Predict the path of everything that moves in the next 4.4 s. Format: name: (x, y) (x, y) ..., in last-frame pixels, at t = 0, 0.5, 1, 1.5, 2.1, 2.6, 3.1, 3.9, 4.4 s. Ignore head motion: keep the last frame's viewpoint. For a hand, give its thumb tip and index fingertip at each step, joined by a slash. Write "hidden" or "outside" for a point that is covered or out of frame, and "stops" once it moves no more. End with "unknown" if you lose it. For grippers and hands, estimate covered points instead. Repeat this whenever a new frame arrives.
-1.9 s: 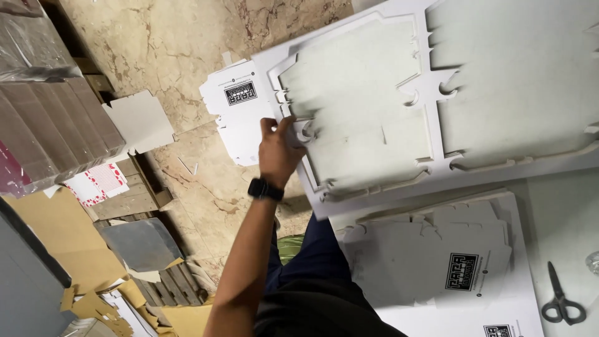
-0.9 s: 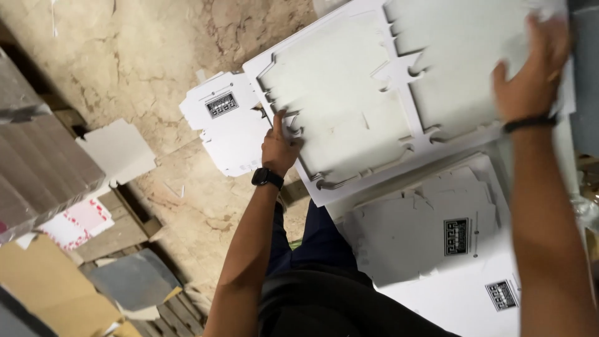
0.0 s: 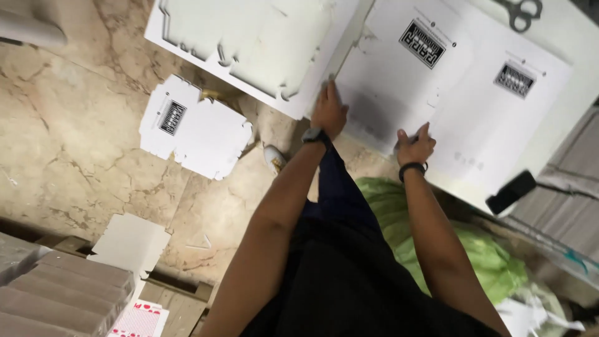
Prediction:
bunch of white die-cut box blanks with logo: (398, 80) (409, 74) (344, 137) (166, 199) (183, 125) (210, 129) stops
bunch of large white sheets with two logos: (454, 101) (454, 101) (454, 101) (454, 101) (454, 101) (454, 101) (454, 101) (478, 97) (493, 98)
left hand: (349, 106)/(334, 77) (380, 88)/(355, 88) (347, 212)/(345, 221) (174, 199)/(181, 203) (199, 157)/(202, 164) (284, 167)/(277, 159) (350, 121)/(334, 101) (347, 110)/(329, 105) (380, 104)/(368, 105)
right hand: (401, 131)/(428, 123) (418, 121)/(428, 122) (422, 132)/(410, 120) (370, 148)/(367, 141) (394, 196)/(395, 190) (466, 169)/(473, 164) (491, 173)/(502, 164) (506, 169)/(512, 163) (511, 166)/(514, 162)

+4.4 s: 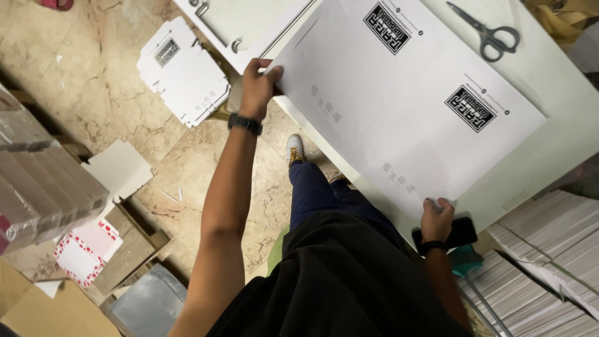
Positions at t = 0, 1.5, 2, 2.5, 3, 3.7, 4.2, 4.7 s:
bunch of large white sheets with two logos: (401, 105) (421, 111) (428, 116) (393, 105) (382, 111) (383, 116) (383, 112) (381, 111)
left hand: (280, 70)/(271, 68) (296, 99)/(278, 71) (291, 78)/(269, 69) (325, 110)/(317, 108) (361, 177)/(351, 178) (347, 162)/(335, 165) (349, 157)/(333, 165) (358, 161)/(343, 164)
right hand: (430, 201)/(440, 201) (545, 185)/(581, 171) (552, 193)/(573, 174) (462, 165)/(469, 173) (445, 173)/(454, 184) (354, 174)/(382, 135) (353, 170)/(377, 132) (362, 167)/(379, 131)

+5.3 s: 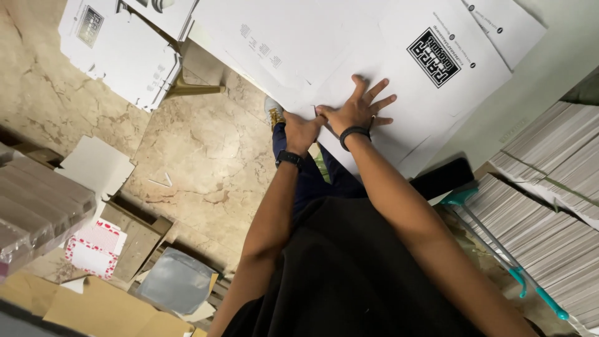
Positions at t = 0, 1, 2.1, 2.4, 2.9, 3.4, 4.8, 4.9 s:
bunch of large white sheets with two logos: (351, 51) (350, 44) (351, 45) (360, 40) (356, 46) (350, 43) (377, 45) (379, 46)
left hand: (323, 111)/(297, 112) (295, 87)/(291, 90) (300, 79)/(296, 93) (334, 104)/(324, 123) (296, 73)/(294, 90) (366, 160)/(392, 145) (386, 150)/(425, 121) (398, 145)/(436, 100)
right hand: (321, 105)/(357, 77) (336, 91)/(348, 99) (325, 109)/(336, 126) (343, 102)/(345, 116) (386, 151)/(380, 161) (384, 182)/(371, 172) (422, 145)/(406, 150) (422, 147)/(401, 155)

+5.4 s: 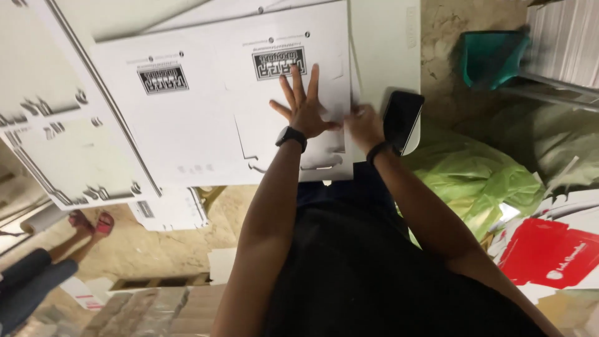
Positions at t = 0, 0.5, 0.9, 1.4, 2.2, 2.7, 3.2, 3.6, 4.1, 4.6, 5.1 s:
left hand: (337, 130)/(315, 68) (336, 124)/(311, 66) (342, 123)/(314, 65) (340, 125)/(314, 66) (336, 59)/(275, 19) (325, 57)/(276, 30) (323, 81)/(282, 32) (335, 92)/(286, 36) (330, 89)/(287, 37) (338, 98)/(286, 36) (336, 95)/(287, 37)
right hand: (340, 116)/(347, 115) (337, 92)/(339, 99) (356, 85)/(341, 99) (354, 72)/(366, 73) (335, 57)/(344, 58) (319, 42)/(333, 43) (336, 56)/(335, 54) (335, 62)/(328, 66) (322, 94)/(324, 96) (345, 51)/(335, 77) (342, 73)/(337, 99)

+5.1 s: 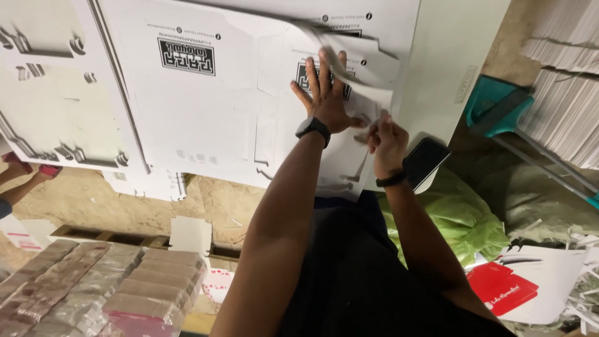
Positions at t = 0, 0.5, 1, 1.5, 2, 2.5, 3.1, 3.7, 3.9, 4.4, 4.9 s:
left hand: (368, 126)/(340, 56) (365, 132)/(344, 58) (368, 147)/(356, 83) (365, 144)/(356, 82) (369, 141)/(358, 81) (365, 137)/(358, 83) (362, 130)/(345, 74) (318, 87)/(308, 56) (297, 42)/outside (302, 42)/(294, 25) (281, 42)/(273, 12)
right hand: (387, 115)/(373, 136) (378, 134)/(386, 134) (376, 136)/(379, 139) (374, 132)/(375, 137) (378, 131)/(380, 132) (371, 135)/(374, 139) (376, 130)/(367, 141) (361, 150)/(363, 143) (333, 165)/(339, 152) (370, 152)/(376, 146) (276, 79)/(276, 107)

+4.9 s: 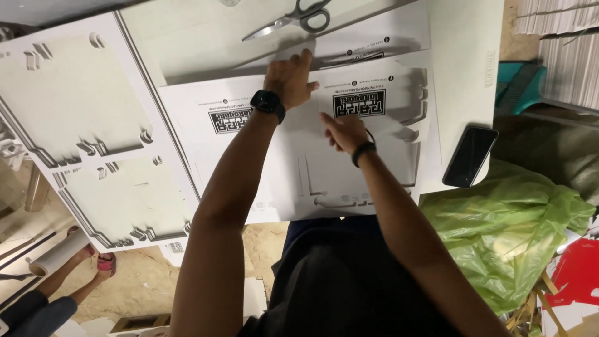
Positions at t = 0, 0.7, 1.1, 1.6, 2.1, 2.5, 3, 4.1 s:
bunch of large white sheets with two logos: (299, 142) (292, 147) (296, 146) (298, 143) (296, 148) (289, 156) (290, 165) (291, 169)
left hand: (318, 84)/(306, 63) (306, 98)/(301, 94) (304, 96)/(301, 96) (294, 94)/(307, 78) (296, 108)/(293, 96) (300, 131)/(295, 134) (286, 157)/(285, 159) (297, 155)/(289, 163)
right hand: (323, 115)/(329, 138) (310, 110)/(320, 128) (310, 107)/(320, 129) (314, 97)/(320, 128) (317, 109)/(321, 132) (310, 140)/(326, 151) (314, 141)/(325, 152) (311, 153)/(329, 164)

